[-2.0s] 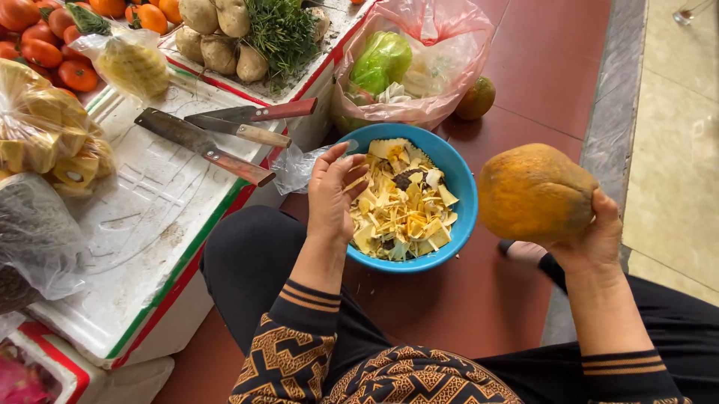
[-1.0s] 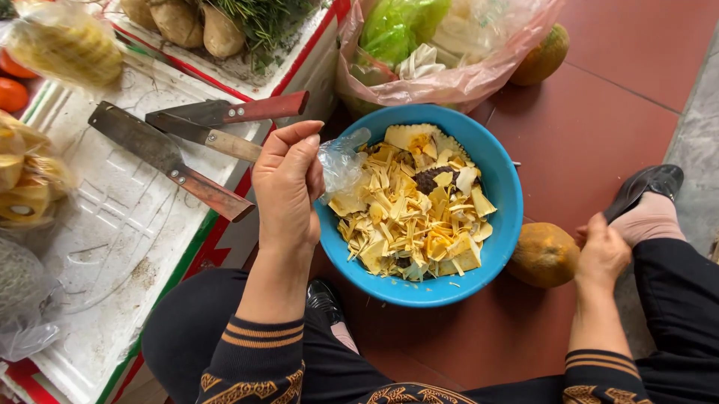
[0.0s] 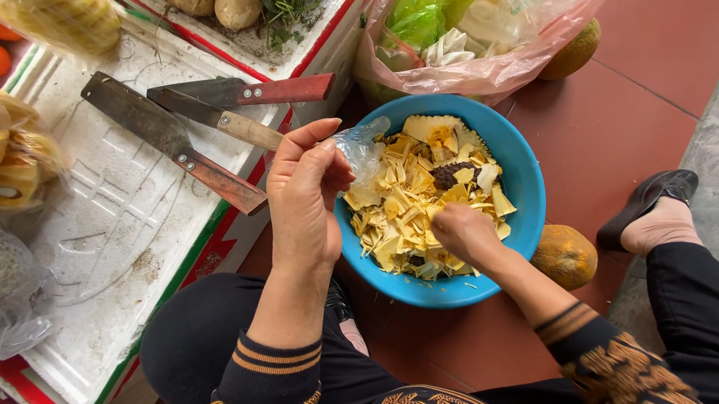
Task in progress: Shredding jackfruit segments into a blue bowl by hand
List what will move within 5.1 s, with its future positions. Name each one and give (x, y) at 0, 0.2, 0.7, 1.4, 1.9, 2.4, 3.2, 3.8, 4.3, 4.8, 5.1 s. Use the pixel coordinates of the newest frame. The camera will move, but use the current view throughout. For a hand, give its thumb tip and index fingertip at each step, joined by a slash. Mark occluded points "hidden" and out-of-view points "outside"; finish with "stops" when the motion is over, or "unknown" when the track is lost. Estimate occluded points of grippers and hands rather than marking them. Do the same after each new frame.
pale yellow fibrous jackfruit piece: hidden hidden hidden (443, 228) (447, 224) (449, 225) (447, 230) (451, 232) (439, 243) (445, 225) (453, 221)
left hand: (330, 145)/(332, 124) (324, 145)/(326, 122) (393, 185)/(385, 165) (441, 225)/(437, 209) (444, 232)/(441, 214) (444, 239)/(447, 220) (446, 240)/(444, 217) (444, 242)/(445, 218) (439, 245)/(441, 228) (435, 207)/(443, 203) (453, 219)/(442, 191)
right hand: (435, 231)/(437, 228) (398, 199)/(407, 194) (435, 202)/(438, 198) (453, 229)/(457, 221) (460, 233)/(460, 227) (462, 238)/(458, 236) (458, 242)/(453, 238) (461, 244)/(457, 240) (484, 230)/(481, 226) (541, 215)/(548, 204) (516, 228)/(522, 187)

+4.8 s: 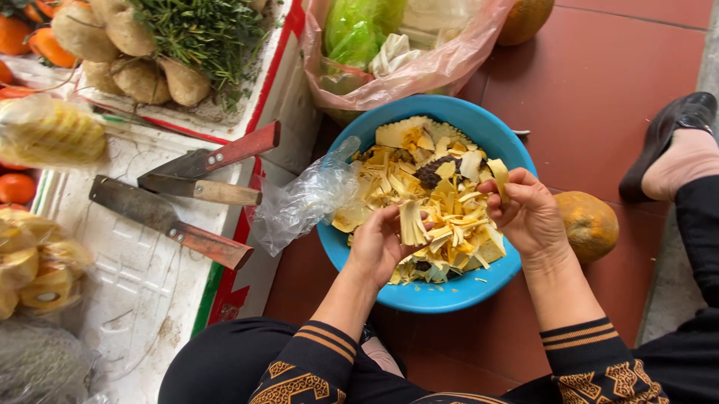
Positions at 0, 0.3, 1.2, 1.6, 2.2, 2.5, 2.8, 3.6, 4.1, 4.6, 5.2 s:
small yellow jackfruit segment: hidden hidden hidden hidden (438, 208) (434, 225) (450, 226) hidden hidden hidden hidden
left hand: (395, 208)/(405, 202) (414, 216)/(402, 191) (388, 235)/(390, 211) (407, 265)/(394, 255) (407, 235)/(403, 217) (424, 232)/(424, 227) (398, 220)/(394, 206) (386, 212)/(383, 200) (422, 211)/(415, 201) (409, 212)/(415, 199) (421, 231)/(420, 200)
right hand: (509, 189)/(512, 176) (480, 210)/(477, 167) (472, 199)/(477, 188) (436, 218)/(432, 210) (440, 204)/(438, 202) (438, 212)/(421, 202) (450, 206)/(440, 206) (445, 232)/(439, 227) (429, 229)/(429, 220) (434, 224)/(431, 219) (428, 222)/(444, 228)

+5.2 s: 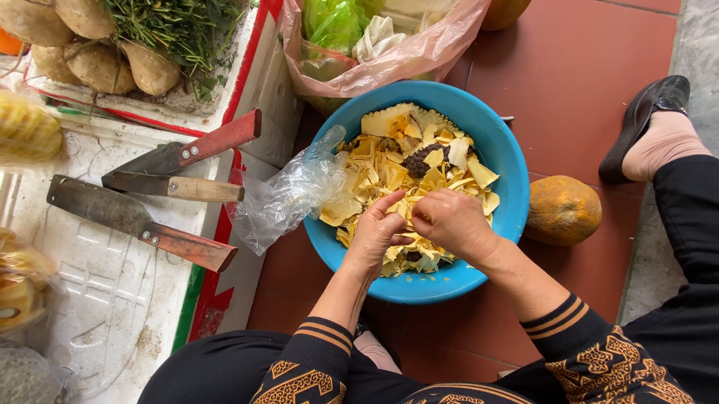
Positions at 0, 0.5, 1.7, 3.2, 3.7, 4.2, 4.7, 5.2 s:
pale yellow jackfruit segment: (409, 224) (414, 231) (420, 212) hidden hidden hidden hidden hidden
left hand: (403, 224)/(401, 191) (406, 223)/(402, 193) (425, 232)/(418, 190) (381, 235)/(380, 215) (405, 246)/(403, 229) (409, 246)/(408, 231) (410, 242)/(409, 226) (424, 205)/(423, 201)
right hand: (411, 214)/(426, 220) (419, 227)/(420, 227) (433, 223)/(431, 217) (475, 187)/(475, 180) (472, 195)/(478, 195) (485, 183)/(489, 182) (454, 197)/(450, 193) (439, 208)/(439, 202)

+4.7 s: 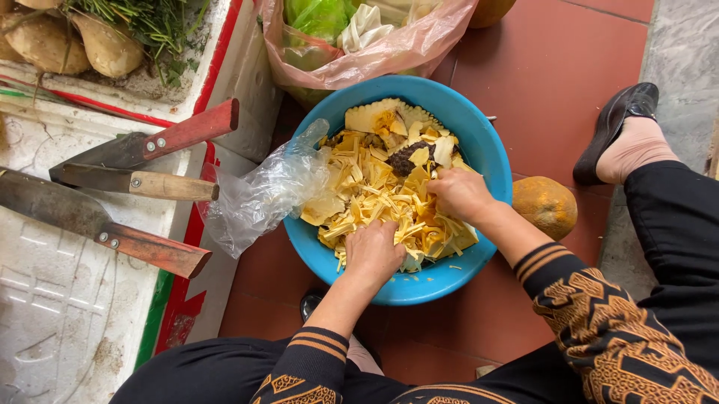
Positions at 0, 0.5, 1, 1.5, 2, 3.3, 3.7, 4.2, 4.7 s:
yellow jackfruit segment: hidden hidden hidden hidden hidden hidden (406, 196) (401, 191) (427, 222)
left hand: (398, 245)/(396, 229) (417, 208)/(414, 203) (419, 213)/(418, 204) (412, 216)/(410, 200) (429, 246)/(426, 208) (425, 248)/(433, 232) (376, 189)/(388, 189) (389, 195)/(387, 183) (434, 236)/(426, 213)
right hand: (440, 198)/(436, 194) (432, 211)/(431, 205) (426, 214)/(427, 212) (458, 184)/(461, 188) (424, 225)/(421, 220) (401, 165)/(400, 162) (410, 197)/(415, 191) (409, 203)/(414, 191) (426, 202)/(418, 203)

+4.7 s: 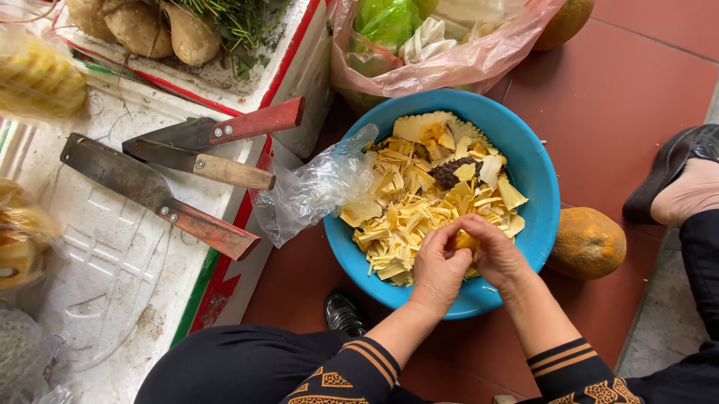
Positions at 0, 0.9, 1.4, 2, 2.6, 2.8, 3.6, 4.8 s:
left hand: (470, 255)/(464, 231) (450, 285)/(444, 285) (448, 277)/(440, 280) (430, 222)/(432, 218) (439, 228)/(428, 208) (425, 225)/(418, 205) (446, 276)/(447, 262) (355, 246)/(355, 245)
right hand: (466, 220)/(456, 220) (395, 219)/(402, 218) (392, 215)/(395, 213) (456, 226)/(456, 215) (457, 235)/(454, 226) (454, 234)/(453, 227) (448, 213)/(445, 205) (489, 234)/(488, 226)

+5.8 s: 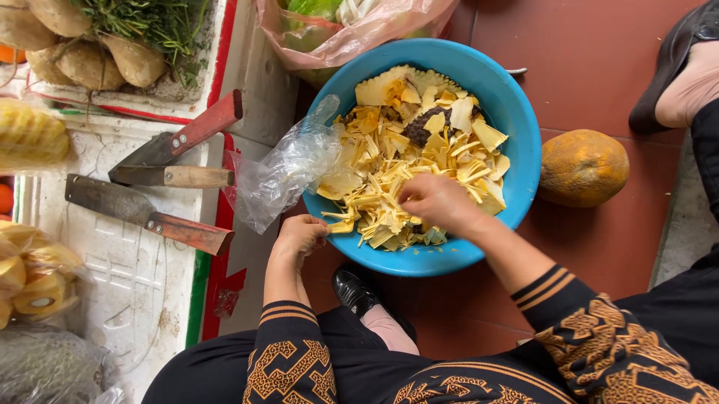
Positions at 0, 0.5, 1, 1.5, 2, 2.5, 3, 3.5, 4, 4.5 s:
yellow jackfruit strip: (342, 224) (339, 227) (336, 213) (354, 196) (350, 194) (355, 189) (363, 193) (367, 193) (366, 194) (353, 201)
left hand: (325, 232)/(325, 228) (325, 232)/(325, 224) (327, 217)/(327, 196) (347, 193)/(346, 193) (363, 197)/(360, 192) (363, 195)/(361, 189) (368, 195)/(367, 192) (374, 197)/(372, 194) (373, 199)/(372, 196) (365, 201)/(365, 193)
right hand: (403, 206)/(399, 204) (376, 219)/(373, 214) (348, 223)/(348, 218) (358, 200)/(363, 199) (366, 191)/(369, 189) (368, 192)/(368, 189) (371, 197)/(373, 192) (378, 198)/(376, 193) (381, 200)/(380, 197) (382, 193)/(381, 190)

